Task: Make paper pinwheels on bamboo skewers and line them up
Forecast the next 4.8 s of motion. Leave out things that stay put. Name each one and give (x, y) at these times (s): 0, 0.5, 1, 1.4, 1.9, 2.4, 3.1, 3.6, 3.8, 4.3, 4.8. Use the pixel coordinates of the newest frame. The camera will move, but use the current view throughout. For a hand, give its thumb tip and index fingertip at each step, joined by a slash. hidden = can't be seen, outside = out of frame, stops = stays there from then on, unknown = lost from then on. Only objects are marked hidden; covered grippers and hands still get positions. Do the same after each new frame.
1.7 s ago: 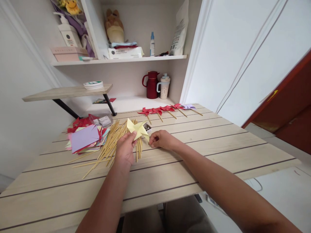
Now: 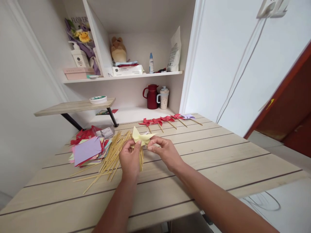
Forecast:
yellow paper pinwheel: (142, 138) (147, 139) (148, 139) (148, 139) (146, 137) (147, 138) (149, 139) (148, 140) (149, 140) stops
left hand: (141, 142)/(138, 142) (145, 143)/(143, 144) (146, 143)/(145, 144) (147, 143)/(145, 144) (145, 142)/(143, 144) (145, 142)/(144, 145) (145, 142)/(144, 143) (145, 142)/(143, 143) (145, 143)/(145, 145) (145, 144)/(145, 146) (149, 142)/(147, 145)
right hand: (147, 148)/(149, 148) (149, 146)/(151, 146) (150, 145)/(152, 145) (150, 145)/(152, 145) (150, 143)/(151, 144) (150, 142)/(151, 143) (149, 142)/(152, 132) (149, 141)/(150, 138) (148, 143)/(151, 141) (149, 143)/(151, 142) (150, 141)/(154, 141)

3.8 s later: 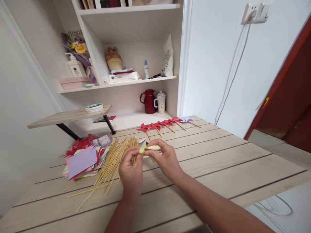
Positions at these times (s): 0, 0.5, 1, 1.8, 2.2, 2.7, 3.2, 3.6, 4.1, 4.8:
right hand: (144, 151)/(148, 149) (145, 151)/(148, 150) (146, 149)/(150, 149) (147, 149)/(150, 150) (147, 148)/(152, 151) (148, 148)/(153, 151) (149, 147)/(152, 152) (147, 149)/(152, 151) (147, 149)/(151, 151) (146, 151)/(147, 141)

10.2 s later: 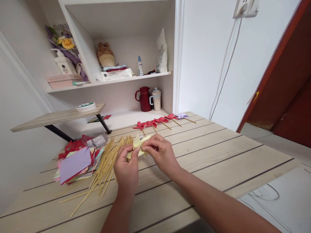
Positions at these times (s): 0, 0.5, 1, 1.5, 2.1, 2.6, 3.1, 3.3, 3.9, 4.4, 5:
yellow paper pinwheel: (139, 144) (139, 145) (139, 145) (140, 147) (141, 150) (142, 150) (143, 150) (139, 149) (145, 147) (142, 146) (142, 147)
right hand: (143, 147)/(142, 149) (143, 148)/(142, 150) (143, 147)/(142, 149) (142, 146)/(145, 130) (144, 146)/(141, 148) (147, 147)/(141, 149) (147, 146)/(142, 149) (145, 146)/(142, 148) (149, 147)/(145, 149) (145, 144)/(144, 142) (145, 144)/(143, 143)

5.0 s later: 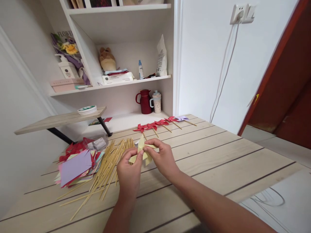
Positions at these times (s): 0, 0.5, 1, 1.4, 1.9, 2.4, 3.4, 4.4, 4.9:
yellow paper pinwheel: (143, 150) (140, 149) (144, 153) (148, 160) (146, 161) (142, 157) (145, 155) (144, 154) (148, 150)
left hand: (142, 151)/(141, 153) (138, 151)/(138, 153) (137, 155)/(140, 153) (137, 161)/(144, 158) (134, 159)/(141, 158) (139, 153)/(138, 151) (137, 153)/(137, 153) (101, 162)/(108, 149) (107, 154)/(109, 152)
right hand: (145, 147)/(144, 146) (145, 147)/(141, 144) (146, 150)/(145, 151) (148, 154)/(148, 158) (147, 155)/(143, 159) (143, 152)/(145, 154) (144, 153)/(146, 153) (154, 150)/(148, 153) (150, 146)/(153, 146)

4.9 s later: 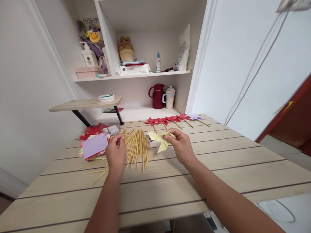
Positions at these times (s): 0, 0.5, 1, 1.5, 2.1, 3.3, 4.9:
bamboo skewer: hidden hidden hidden (139, 155) (141, 169) (152, 196) (130, 161)
left hand: (122, 138)/(124, 137) (133, 145)/(135, 145) (138, 147)/(142, 148) (125, 166)/(139, 156) (129, 192)/(147, 183) (149, 224)/(156, 194) (132, 144)/(131, 160)

